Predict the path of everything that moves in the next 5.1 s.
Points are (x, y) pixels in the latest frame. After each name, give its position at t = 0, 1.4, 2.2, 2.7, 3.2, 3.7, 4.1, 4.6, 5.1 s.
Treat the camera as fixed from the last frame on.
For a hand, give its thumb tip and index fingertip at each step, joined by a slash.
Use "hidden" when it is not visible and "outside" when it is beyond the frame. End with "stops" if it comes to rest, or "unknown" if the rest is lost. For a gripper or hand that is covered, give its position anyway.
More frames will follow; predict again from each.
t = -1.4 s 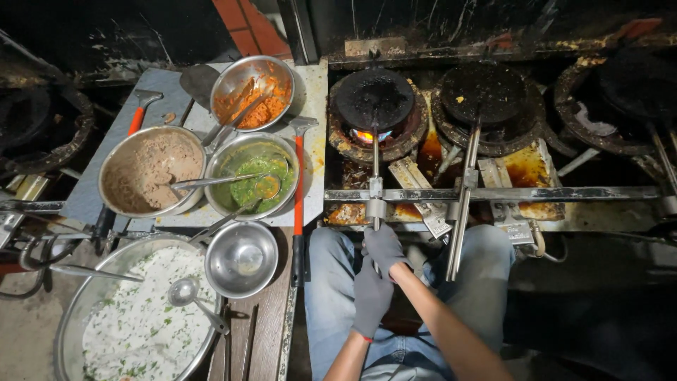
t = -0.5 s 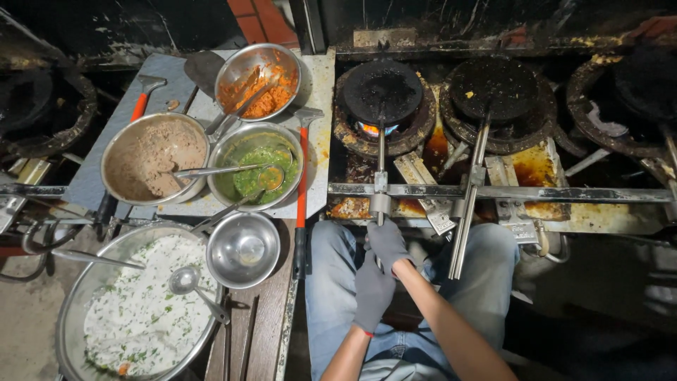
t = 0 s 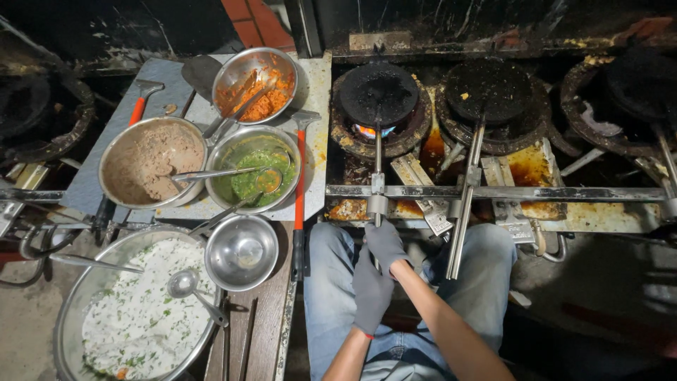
steel pot of meat paste: (153, 165) (153, 165) (153, 165) (153, 165) (132, 160) (142, 168) (149, 168) stops
left hand: (390, 261)/(371, 242) (388, 265)/(376, 249) (383, 264)/(371, 246) (262, 294)/(270, 290) (121, 206)/(95, 197) (127, 206)/(116, 202) (335, 269)/(321, 250) (379, 255)/(377, 254) (380, 253)/(378, 265)
right hand: (369, 224)/(368, 231) (368, 224)/(367, 234) (365, 226)/(371, 227) (290, 246)/(289, 232) (156, 271)/(155, 258) (204, 287)/(205, 284) (368, 214)/(372, 199) (362, 197)/(362, 212) (362, 198)/(362, 217)

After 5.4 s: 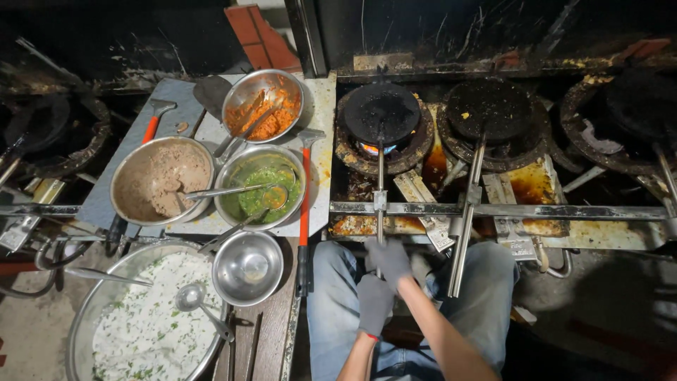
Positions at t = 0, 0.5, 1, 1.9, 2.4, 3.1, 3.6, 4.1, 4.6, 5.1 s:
black round iron press with long handles: (381, 115) (377, 121) (380, 126) (378, 107) (383, 67) (392, 69) (393, 64) (392, 57) stops
orange-handled scraper: (305, 207) (305, 207) (305, 207) (339, 218) (351, 195) (355, 171) (365, 169) (340, 176) (376, 168) (360, 176)
thin round pancake: hidden hidden hidden (379, 119) (379, 119) (389, 111) (390, 104) (343, 97) (387, 110) (384, 113)
left hand: (389, 278)/(386, 284) (385, 282)/(374, 272) (365, 291)/(350, 271) (332, 286)/(330, 277) (342, 244)/(339, 226) (342, 191)/(343, 187) (349, 205)/(357, 204) (340, 237)/(351, 244) (372, 230)/(361, 210) (355, 239)/(344, 219)
right hand: (368, 241)/(368, 255) (369, 220)/(371, 231) (371, 221)/(383, 231) (370, 247)/(373, 248) (377, 12)/(393, 40) (374, 16)/(390, 33) (384, 6)/(395, 26) outside/(415, 2) outside/(412, 6) outside/(410, 1)

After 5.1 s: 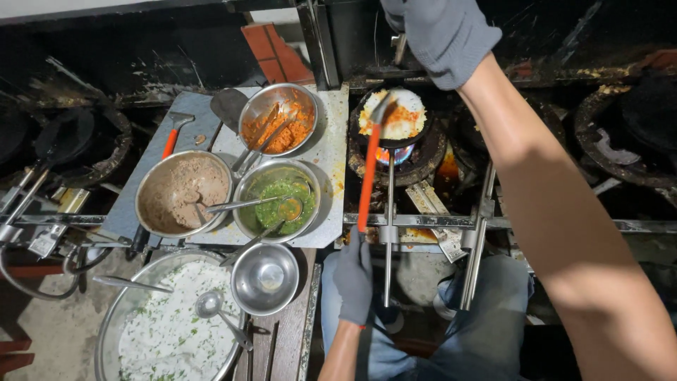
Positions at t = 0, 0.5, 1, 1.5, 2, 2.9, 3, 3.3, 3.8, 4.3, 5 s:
black round iron press with long handles: (398, 66) (392, 74) (392, 80) (392, 77) (392, 77) (403, 47) (404, 39) (405, 39) (400, 50) (389, 47) (376, 47)
orange-handled scraper: (368, 182) (312, 203) (313, 186) stops
small steel ladle: (264, 233) (264, 233) (263, 225) (247, 229) (237, 230) (362, 102) (366, 94) (372, 82) (371, 94) (388, 108) (376, 104)
left hand: (365, 244)/(354, 225) (330, 265)/(312, 247) (255, 226)/(256, 219) (222, 232)/(235, 237) (210, 233)/(227, 232) (350, 94)/(354, 111) (360, 89)/(362, 102) (368, 93)/(366, 83) (358, 92)/(362, 107) (379, 105)/(380, 112) (368, 109)/(369, 105)
right hand: outside/(411, 13) (427, 2)/(431, 20) (454, 16)/(455, 32) (450, 22)/(450, 35) (450, 24)/(450, 34) outside outside outside outside (404, 7)/(402, 8) (394, 10)/(392, 26)

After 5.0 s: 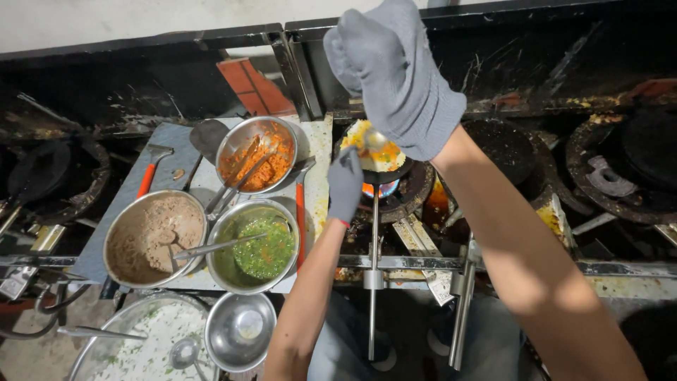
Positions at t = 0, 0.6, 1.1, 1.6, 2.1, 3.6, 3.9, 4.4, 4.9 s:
black round iron press with long handles: (358, 102) (363, 109) (358, 108) (355, 115) (347, 109) (365, 126) (379, 161) (376, 170) (374, 174)
small steel ladle: (363, 148) (342, 149) (337, 160) (345, 157) (368, 157) (284, 192) (255, 273) (261, 283) (261, 283)
left hand: (354, 152)/(356, 148) (339, 146)/(340, 155) (337, 167)/(334, 159) (338, 159)/(338, 156) (361, 156)/(362, 153) (266, 216)/(272, 210) (240, 291)/(248, 288) (378, 360)/(373, 364) (385, 357)/(386, 363)
right hand: (373, 69)/(372, 82) (377, 71)/(375, 75) (383, 78)/(381, 79) (373, 82)/(373, 80) (368, 85)/(368, 78) (376, 170)/(387, 174) (379, 343)/(383, 344) (380, 353)/(381, 351) (390, 334)/(389, 303)

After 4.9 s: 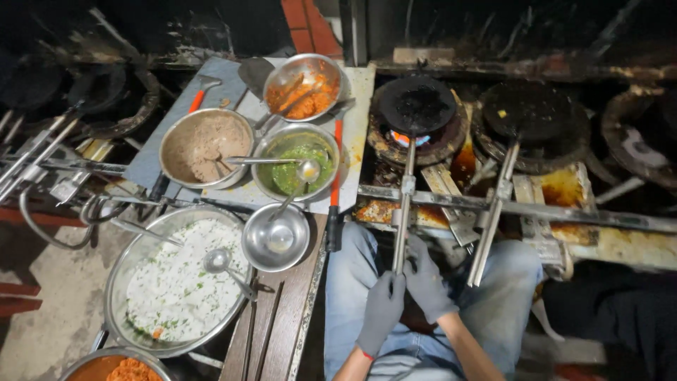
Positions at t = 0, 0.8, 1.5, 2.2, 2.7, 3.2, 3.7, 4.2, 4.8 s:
orange-handled scraper: (336, 171) (336, 171) (336, 171) (341, 172) (341, 172) (353, 185) (356, 193) (339, 192) (325, 191)
left hand: (400, 278)/(399, 285) (411, 279)/(409, 283) (410, 283)/(412, 290) (349, 225)/(332, 213) (346, 222)/(341, 214) (348, 243)/(346, 236) (350, 271)/(349, 257) (339, 274)/(340, 260) (328, 278)/(327, 268)
right hand: (406, 263)/(410, 236) (405, 253)/(401, 253) (404, 255)/(401, 251) (397, 250)/(396, 262) (397, 248)/(400, 264) (397, 251)/(396, 261) (396, 252)/(396, 263) (396, 252)/(396, 265) (396, 251)/(399, 254)

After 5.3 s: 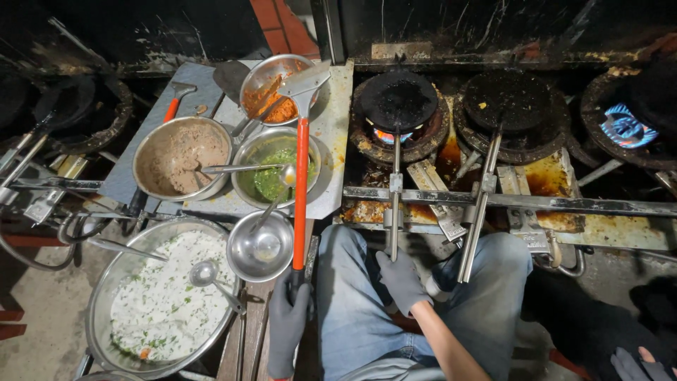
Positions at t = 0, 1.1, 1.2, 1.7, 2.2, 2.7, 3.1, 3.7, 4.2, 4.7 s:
black round iron press with long handles: (399, 103) (395, 103) (397, 104) (396, 94) (398, 83) (395, 89) (381, 89) (419, 40) (419, 53) (396, 115)
orange-handled scraper: (300, 198) (343, 211) (346, 210) (364, 192) (380, 152) (322, 159) stops
thin round pancake: hidden hidden hidden (380, 117) (393, 106) (343, 120) (343, 120) (396, 73) (381, 92) (66, 326)
long metal tongs: (253, 337) (253, 337) (253, 337) (253, 337) (253, 337) (253, 337) (241, 344) (374, 137) (361, 130) (94, 373)
left hand: (308, 287)/(301, 273) (325, 277)/(317, 262) (328, 274)/(320, 260) (347, 259)/(345, 243) (376, 197)/(372, 192) (333, 230)/(324, 215) outside/(241, 377) (375, 167)/(376, 178) (360, 164)/(356, 158) (190, 366)/(176, 344)
right hand: (380, 254)/(383, 251) (395, 247)/(397, 231) (392, 269)/(380, 246) (376, 251)/(380, 255) (391, 209)/(381, 202) (383, 221)/(378, 215) (368, 241)/(369, 242) (475, 10)/(489, 35) (460, 89)/(474, 91) (385, 297)/(394, 284)

